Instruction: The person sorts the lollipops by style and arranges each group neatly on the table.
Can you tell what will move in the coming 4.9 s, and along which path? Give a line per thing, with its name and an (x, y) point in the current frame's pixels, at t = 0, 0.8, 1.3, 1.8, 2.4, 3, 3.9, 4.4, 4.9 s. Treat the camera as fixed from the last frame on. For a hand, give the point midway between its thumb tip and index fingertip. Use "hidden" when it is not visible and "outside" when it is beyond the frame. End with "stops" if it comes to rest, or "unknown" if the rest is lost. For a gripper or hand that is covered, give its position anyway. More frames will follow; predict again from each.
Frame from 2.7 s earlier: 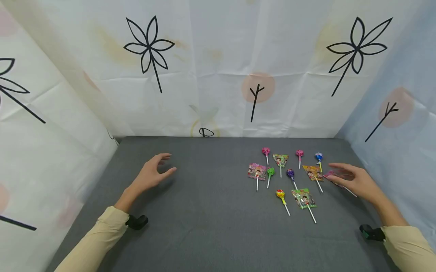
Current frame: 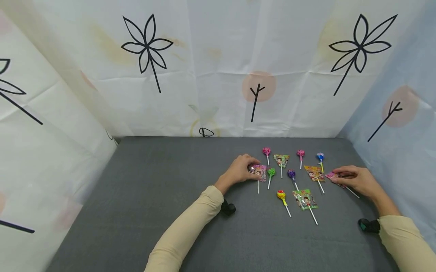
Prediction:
pink flat-wrapped lollipop: (258, 173) (257, 173) (256, 172) (248, 168) (223, 165) (194, 167) (171, 168) stops
left hand: (261, 172) (260, 171) (260, 171) (251, 166) (224, 163) (194, 165) (171, 167) stops

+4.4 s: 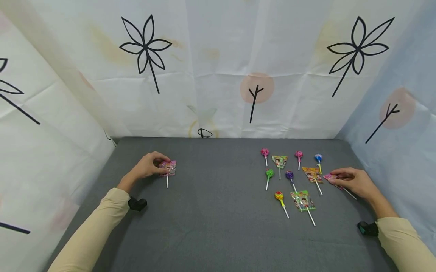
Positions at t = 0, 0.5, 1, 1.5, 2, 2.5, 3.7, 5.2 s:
pink flat-wrapped lollipop: (333, 180) (333, 180) (333, 180) (333, 180) (333, 179) (333, 179) (336, 179) (285, 164)
right hand: (333, 178) (333, 178) (332, 178) (332, 178) (335, 177) (333, 178) (337, 177) (286, 162)

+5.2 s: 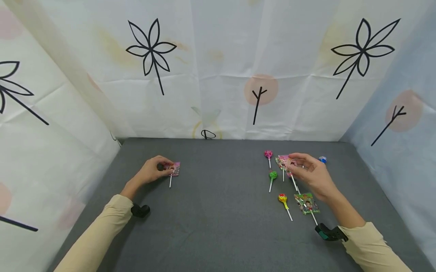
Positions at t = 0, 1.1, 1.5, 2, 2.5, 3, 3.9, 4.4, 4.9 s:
pink flat-wrapped lollipop: (288, 165) (238, 171) (221, 173) (206, 172) (197, 171) (188, 171) stops
right hand: (289, 163) (238, 171) (221, 171) (207, 170) (197, 171) (187, 170) (184, 170) (186, 170) (192, 169)

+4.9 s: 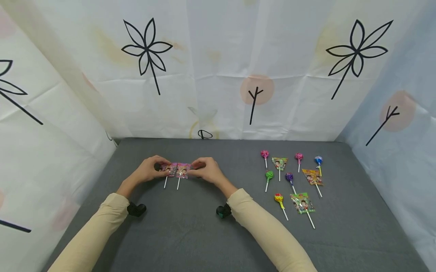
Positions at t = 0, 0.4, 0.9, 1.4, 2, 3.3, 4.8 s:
right hand: (189, 169) (203, 169) (228, 168) (265, 168) (288, 179) (297, 198) (303, 194)

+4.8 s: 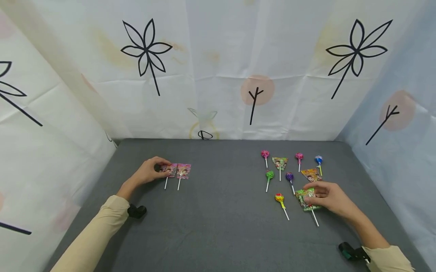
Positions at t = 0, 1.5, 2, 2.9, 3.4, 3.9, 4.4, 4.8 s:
green flat-wrapped lollipop: (309, 201) (285, 177) (269, 174) (236, 176) (215, 174) (209, 173) (199, 173) (199, 173)
right hand: (305, 194) (285, 173) (269, 171) (235, 172) (214, 171) (207, 170) (198, 169) (196, 169)

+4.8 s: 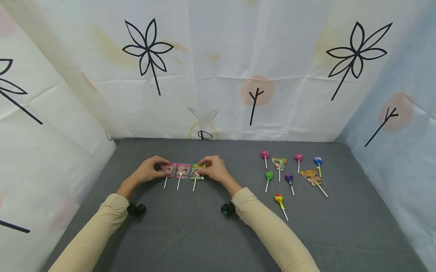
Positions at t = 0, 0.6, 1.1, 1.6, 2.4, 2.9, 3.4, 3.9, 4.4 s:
right hand: (196, 169) (196, 170) (196, 170) (199, 167) (226, 166) (261, 170) (288, 178) (298, 174) (287, 164)

